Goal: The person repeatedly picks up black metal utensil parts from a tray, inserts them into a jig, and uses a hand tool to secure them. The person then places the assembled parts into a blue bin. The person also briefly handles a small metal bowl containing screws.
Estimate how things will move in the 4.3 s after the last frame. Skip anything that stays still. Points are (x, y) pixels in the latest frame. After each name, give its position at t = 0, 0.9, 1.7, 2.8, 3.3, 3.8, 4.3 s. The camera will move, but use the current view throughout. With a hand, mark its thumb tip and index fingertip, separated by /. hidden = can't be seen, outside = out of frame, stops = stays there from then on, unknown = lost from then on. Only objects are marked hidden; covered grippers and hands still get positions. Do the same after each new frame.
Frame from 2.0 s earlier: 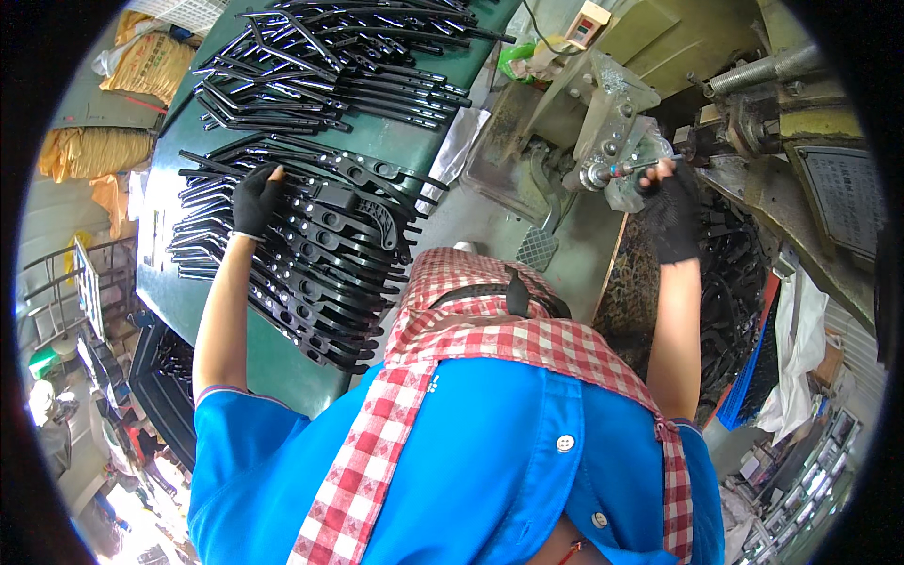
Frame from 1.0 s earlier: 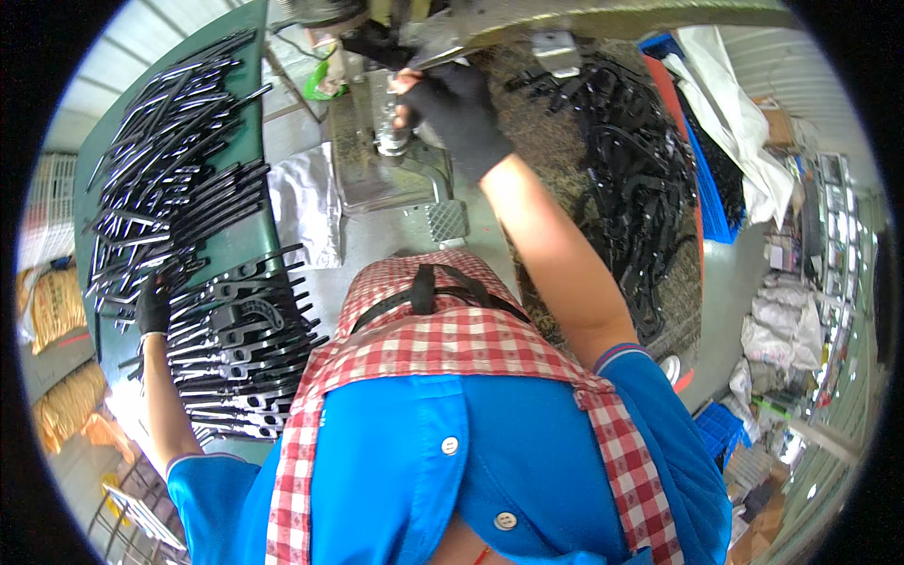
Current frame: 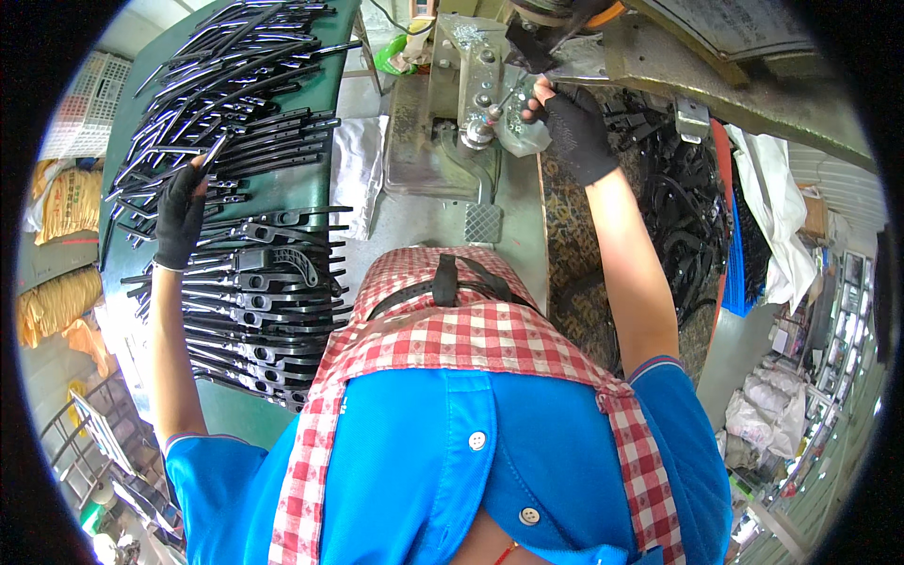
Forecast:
bent black metal tube: (188, 181) (246, 142) (301, 164) (342, 81) (320, 84) (313, 98) (303, 107)
black curved bracket with holes: hidden (692, 211) (568, 192) (567, 116) (558, 122) (558, 124) (585, 91)
left hand: (202, 183)/(201, 157) (261, 156)/(269, 123) (413, 177)/(388, 155) (439, 95)/(425, 79) (450, 107)/(443, 83) (410, 110)/(402, 87) (411, 109)/(436, 85)
right hand: (536, 89)/(531, 92) (690, 195)/(694, 199) (549, 211)/(550, 168) (531, 124)/(551, 110) (525, 135)/(545, 98) (519, 152)/(521, 146) (512, 125)/(521, 114)

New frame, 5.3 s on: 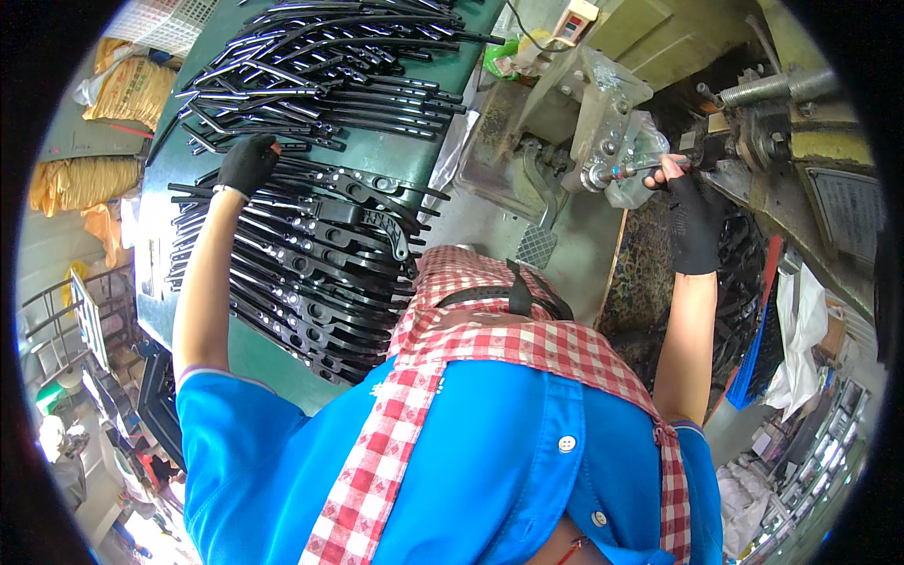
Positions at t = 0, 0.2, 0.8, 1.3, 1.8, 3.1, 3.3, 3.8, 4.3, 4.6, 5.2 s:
bent black metal tube: (261, 167) hidden hidden hidden hidden (298, 163) stops
bent black metal tube: hidden hidden (249, 142) (384, 126) (441, 140) (502, 76) (506, 73) (478, 51) (481, 67) (483, 51) (485, 63)
black curved bracket with holes: hidden hidden (719, 323) (702, 265) (638, 255) (671, 183) (669, 174) (662, 164) (658, 161) (656, 164) (647, 164)
left hand: (275, 151)/(273, 144) (269, 150)/(268, 142) (274, 141)/(280, 126) (469, 148)/(476, 125) (560, 209)/(548, 182) (610, 146)/(593, 124) (615, 150)/(590, 129) (530, 87)/(501, 63) (525, 92)/(474, 79) (519, 83)/(483, 59) (516, 100)/(505, 75)
right hand: (667, 161)/(661, 156) (647, 152)/(638, 151) (719, 314)/(729, 313) (693, 269)/(710, 255) (633, 274)/(659, 248) (657, 200)/(664, 179) (653, 198)/(669, 178) (667, 191)/(671, 172) (667, 186)/(672, 178) (662, 187)/(670, 179) (659, 193)/(663, 186)

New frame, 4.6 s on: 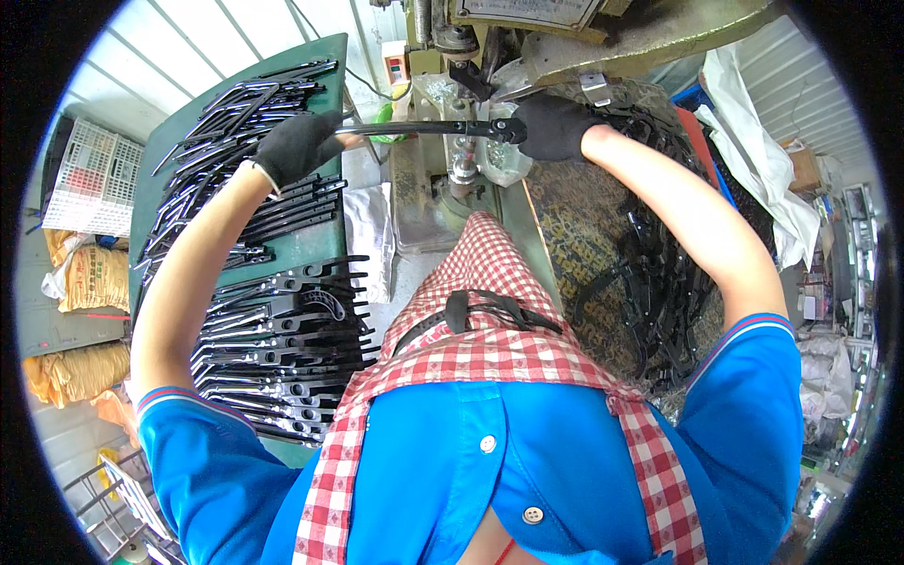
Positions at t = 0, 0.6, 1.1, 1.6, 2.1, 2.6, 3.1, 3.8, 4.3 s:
bent black metal tube: (328, 133) (335, 141) (339, 160) (344, 156) (229, 348) (239, 329) hidden hidden hidden
black curved bracket with holes: (516, 130) (511, 134) (526, 142) (515, 111) (302, 322) (294, 312) stops
bent black metal tube: hidden hidden hidden hidden hidden hidden (219, 273) (313, 209) (324, 204)
black curved bracket with holes: hidden hidden hidden hidden hidden hidden (633, 187) (618, 194) (533, 198)
left hand: (354, 141)/(328, 139) (363, 154)/(348, 141) (387, 163)/(380, 153) (414, 151)/(424, 131) (245, 337)/(250, 329) (219, 288)/(211, 268) (231, 274)/(230, 258) (378, 206)/(357, 196) (422, 206)/(390, 197)
right hand: (520, 143)/(526, 132) (525, 150)/(528, 142) (509, 207)/(512, 196) (498, 160)/(500, 151) (514, 133)/(514, 136) (486, 121)/(478, 126) (633, 206)/(633, 203) (622, 187)/(616, 201) (537, 187)/(554, 202)

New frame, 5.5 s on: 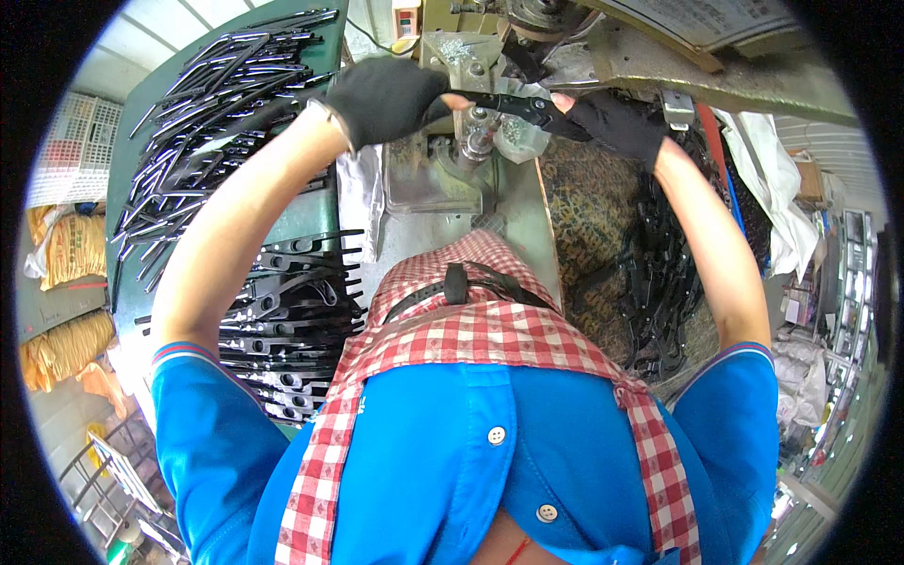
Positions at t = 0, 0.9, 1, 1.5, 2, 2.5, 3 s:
bent black metal tube: (346, 102) (335, 104) (328, 115) (333, 128) (242, 228) (203, 361) hidden
black curved bracket with holes: (558, 120) (554, 130) (554, 131) (551, 123) (432, 180) (284, 333) hidden
left hand: (464, 108)/(434, 93) (454, 125)/(429, 105) (442, 129)/(420, 108) (429, 129)/(416, 102) (295, 217)/(297, 206) (226, 353)/(228, 340) (254, 397)/(244, 399)
right hand: (552, 105)/(566, 118) (561, 116)/(570, 118) (570, 138)/(575, 133) (514, 134)/(515, 123) (526, 123)/(531, 125) (511, 89)/(516, 85) (426, 207)/(433, 196)

